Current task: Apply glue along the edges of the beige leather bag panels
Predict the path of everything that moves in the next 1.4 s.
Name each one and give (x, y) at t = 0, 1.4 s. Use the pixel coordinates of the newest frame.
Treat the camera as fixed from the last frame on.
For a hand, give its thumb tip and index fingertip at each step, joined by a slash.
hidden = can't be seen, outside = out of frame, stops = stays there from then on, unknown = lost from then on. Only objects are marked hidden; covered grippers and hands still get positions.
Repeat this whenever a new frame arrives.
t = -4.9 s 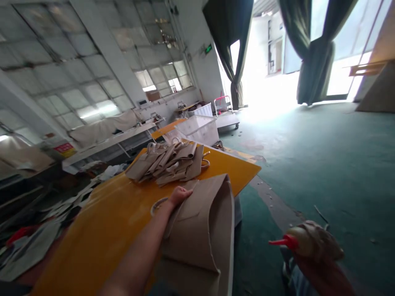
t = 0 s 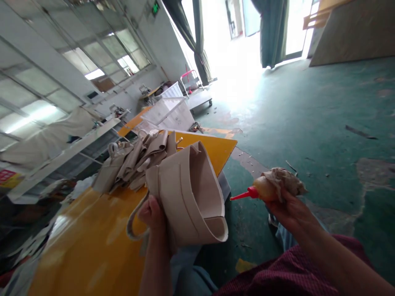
glue bottle with red nozzle and rag wrap: (272, 186) (267, 197)
right hand: (273, 178)/(273, 176) (267, 186)/(266, 183)

